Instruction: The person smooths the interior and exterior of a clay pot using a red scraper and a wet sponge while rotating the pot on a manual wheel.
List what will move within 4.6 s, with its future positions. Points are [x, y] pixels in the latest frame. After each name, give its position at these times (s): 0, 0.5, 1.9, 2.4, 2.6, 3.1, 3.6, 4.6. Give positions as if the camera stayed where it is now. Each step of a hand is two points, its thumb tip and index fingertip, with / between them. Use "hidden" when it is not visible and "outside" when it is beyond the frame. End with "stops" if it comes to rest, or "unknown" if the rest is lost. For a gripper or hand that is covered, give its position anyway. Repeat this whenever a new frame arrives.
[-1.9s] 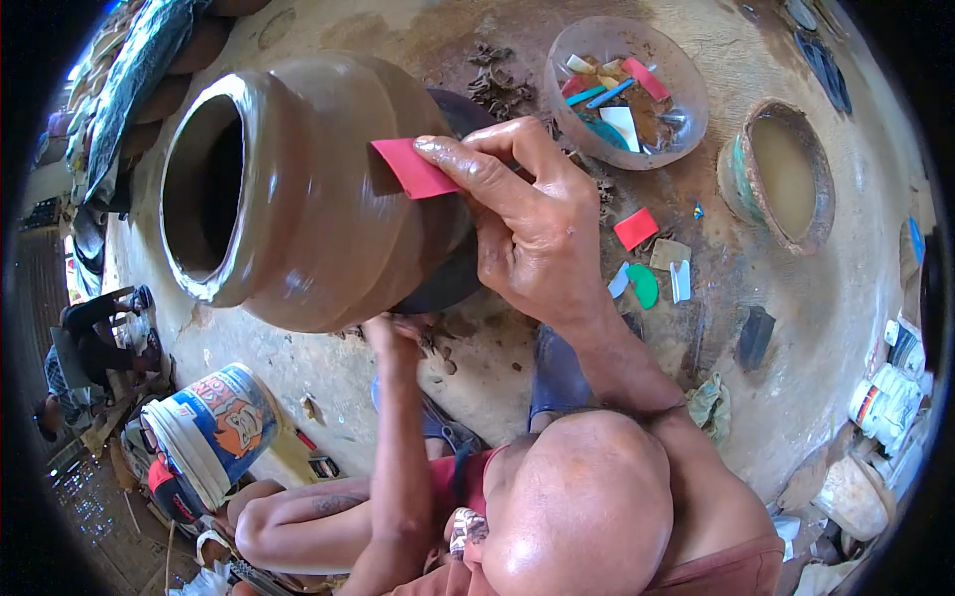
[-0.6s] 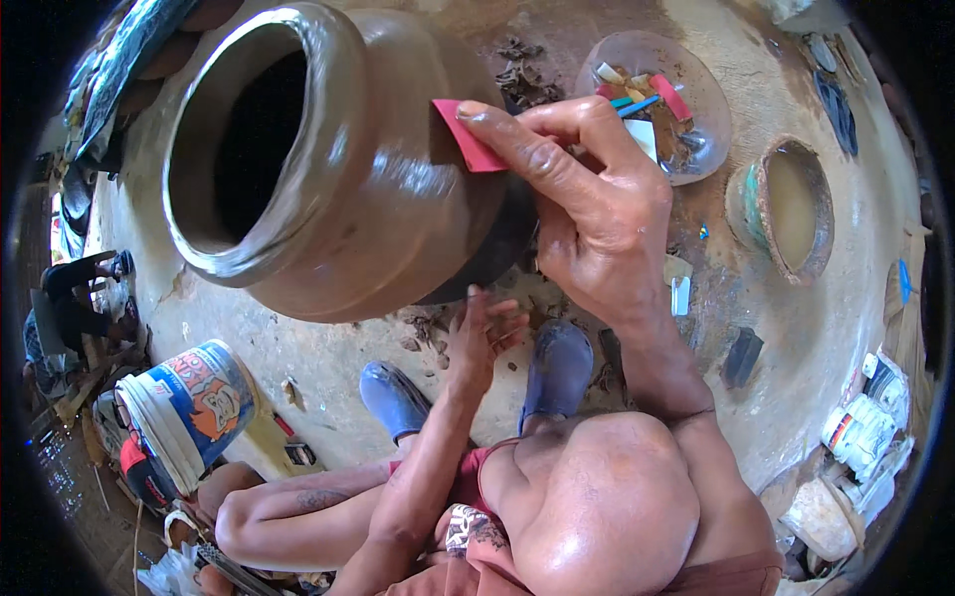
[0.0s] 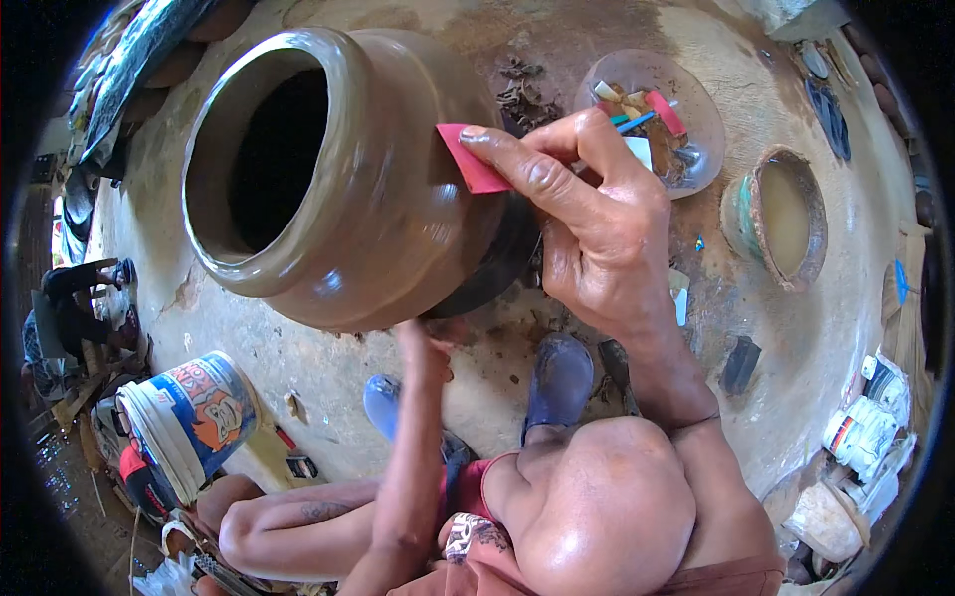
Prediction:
brown clay pot: [346, 179] [349, 173] [353, 170] [346, 167] [352, 168] [361, 164] [358, 164] [350, 169]
black pottery wheel: [467, 222] [463, 220] [456, 223] [445, 218] [450, 217] [452, 210] [450, 214] [461, 211]
red rectangular scraper: [479, 158] [474, 176] [465, 190] [447, 195] [460, 216] [442, 169] [486, 188] [482, 61]
left hand: [400, 290]/[424, 285] [401, 289]/[426, 286] [451, 292]/[489, 294] [371, 282]/[384, 277] [379, 280]/[383, 275] [369, 281]/[367, 278] [371, 280]/[370, 279] [367, 287]/[376, 285]
right hand: [552, 190]/[473, 140] [549, 203]/[471, 153] [537, 208]/[458, 167] [530, 213]/[436, 175] [520, 236]/[430, 206] [494, 219]/[437, 177] [530, 232]/[489, 196] [525, 86]/[486, 43]

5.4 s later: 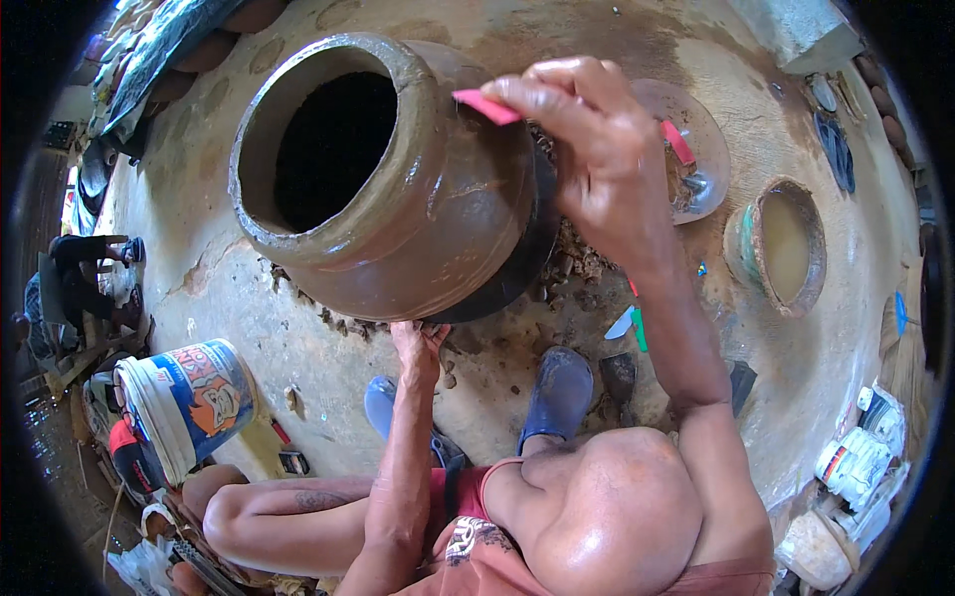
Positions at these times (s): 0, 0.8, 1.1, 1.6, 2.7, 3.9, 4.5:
brown clay pot: [380, 177] [376, 183] [382, 177] [366, 173] [365, 179] stops
red rectangular scraper: [495, 106] [494, 165] [538, 195] [527, 191] [536, 191] [527, 219] [518, 227]
left hand: [398, 300]/[405, 294] [434, 308]/[455, 303] [465, 299]/[488, 298] [432, 302]/[458, 293] [466, 308]/[497, 309] [372, 286]/[389, 282] [454, 297]/[483, 285]
right hand: [547, 137]/[497, 94] [544, 196]/[512, 153] [576, 205]/[562, 167] [556, 215]/[545, 179] [552, 212]/[546, 178] [536, 244]/[540, 212] [531, 254]/[533, 222]

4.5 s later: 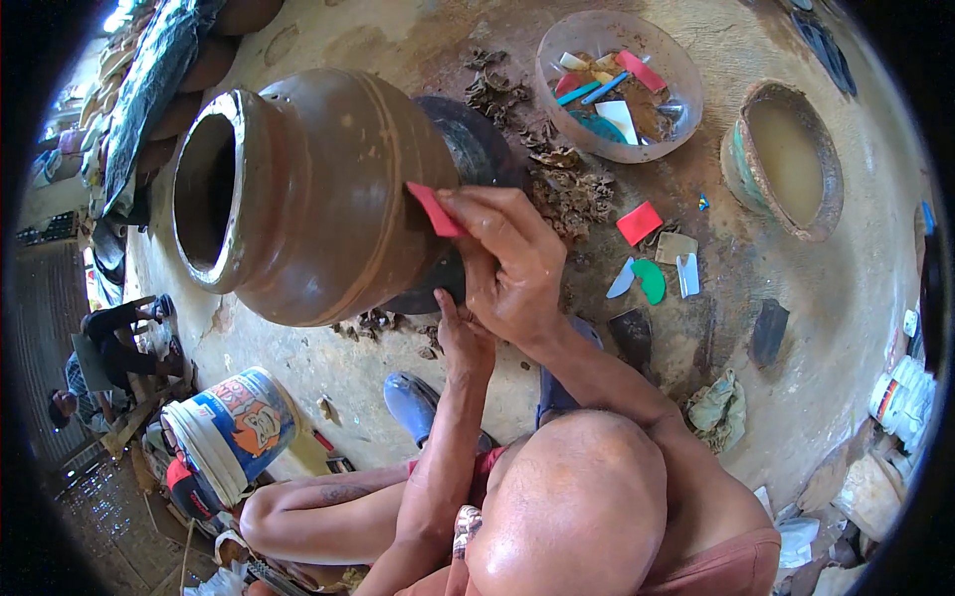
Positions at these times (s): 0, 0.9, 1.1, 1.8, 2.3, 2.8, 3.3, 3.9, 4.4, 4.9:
red rectangular scraper: [437, 210] [498, 205] [490, 218] [491, 217] [493, 217] [492, 217] [492, 218] [492, 216] [492, 219] [494, 206]
left hand: [436, 286]/[468, 267] [405, 319]/[407, 328] [384, 304]/[390, 316] [384, 303]/[386, 316] [388, 306]/[388, 317] [384, 307]/[386, 318] [388, 310]/[388, 317] [393, 306]/[398, 311] [384, 311]/[391, 309] [391, 330]/[396, 330]
right hand: [465, 232]/[444, 202] [503, 205]/[502, 193] [500, 217]/[501, 201] [502, 215]/[503, 202] [503, 217]/[504, 203] [500, 217]/[502, 202] [502, 218]/[503, 204] [501, 216]/[503, 201] [502, 218]/[503, 202] [506, 208]/[504, 192]

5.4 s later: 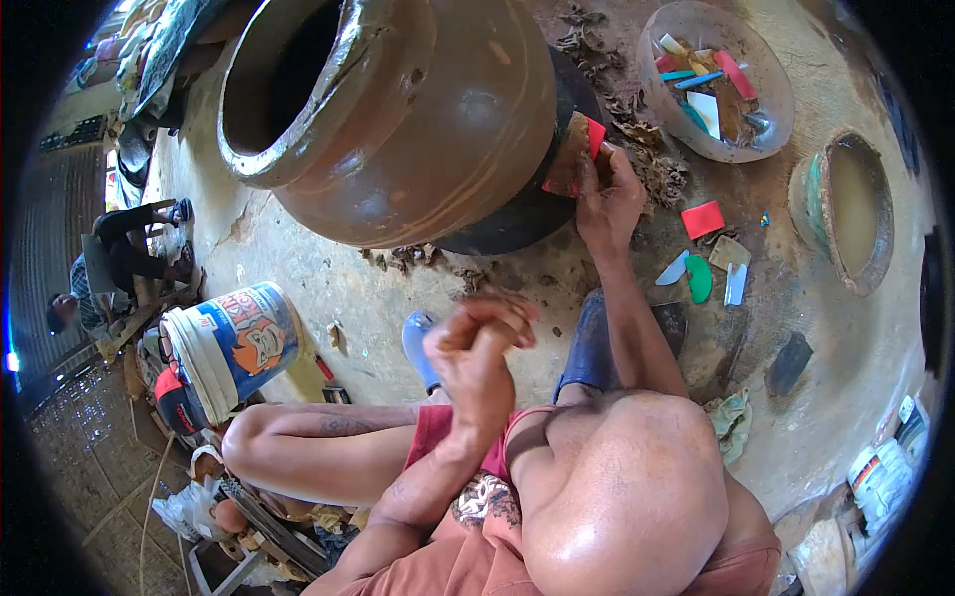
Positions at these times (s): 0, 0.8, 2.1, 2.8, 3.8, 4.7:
brown clay pot: [388, 107] [376, 106] [344, 130] [350, 129] [381, 110] [371, 116]
black pottery wheel: [519, 152] [504, 146] [482, 154] [481, 154] [503, 148] [495, 148]
red rectangular scraper: [575, 155] [593, 98] [541, 131] [553, 56] [510, 115] [469, 156]
left hand: [501, 315]/[507, 312] [380, 207]/[379, 206] [368, 176]/[394, 166] [394, 200]/[421, 192] [406, 210]/[435, 196] [427, 206]/[457, 197]
right hand: [587, 157]/[589, 142] [595, 97]/[604, 87] [574, 125]/[568, 105] [585, 88]/[573, 56] [541, 149]/[523, 107] [503, 199]/[471, 150]

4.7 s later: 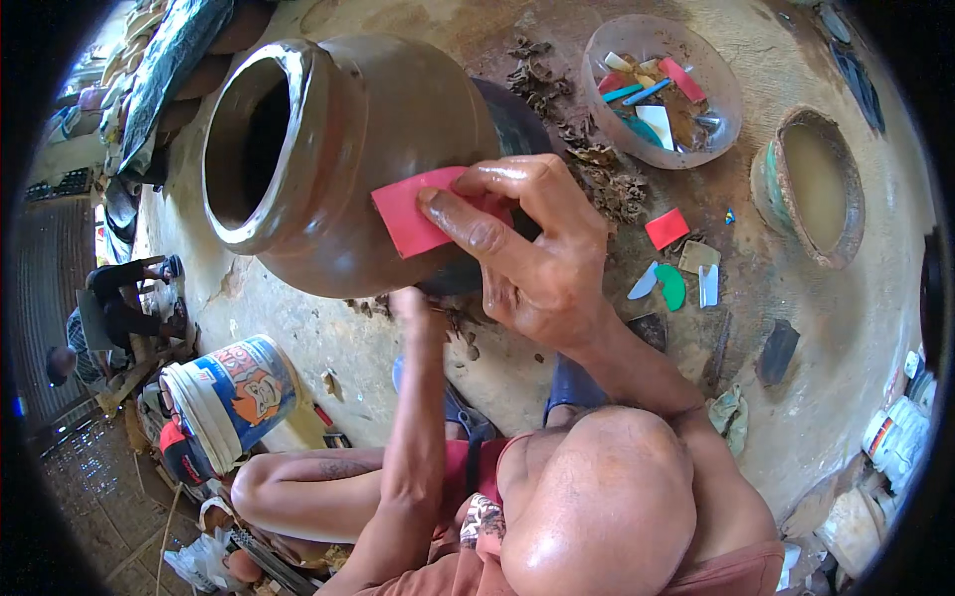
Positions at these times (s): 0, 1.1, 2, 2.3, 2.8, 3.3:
brown clay pot: [351, 167] [359, 164] [358, 166] [357, 168] [347, 172] [332, 172]
red rectangular scraper: [427, 210] [592, 193] [621, 165] [608, 166] [742, 260] [744, 282]
left hand: [409, 250]/[437, 239] [428, 270]/[455, 268] [411, 269]/[429, 266] [410, 269]/[425, 268] [373, 259]/[380, 253] [370, 267]/[370, 249]
right hand: [465, 242]/[429, 204] [615, 203]/[606, 190] [644, 189]/[640, 172] [633, 190]/[629, 175] [746, 266]/[750, 256] [672, 292]/[675, 271]

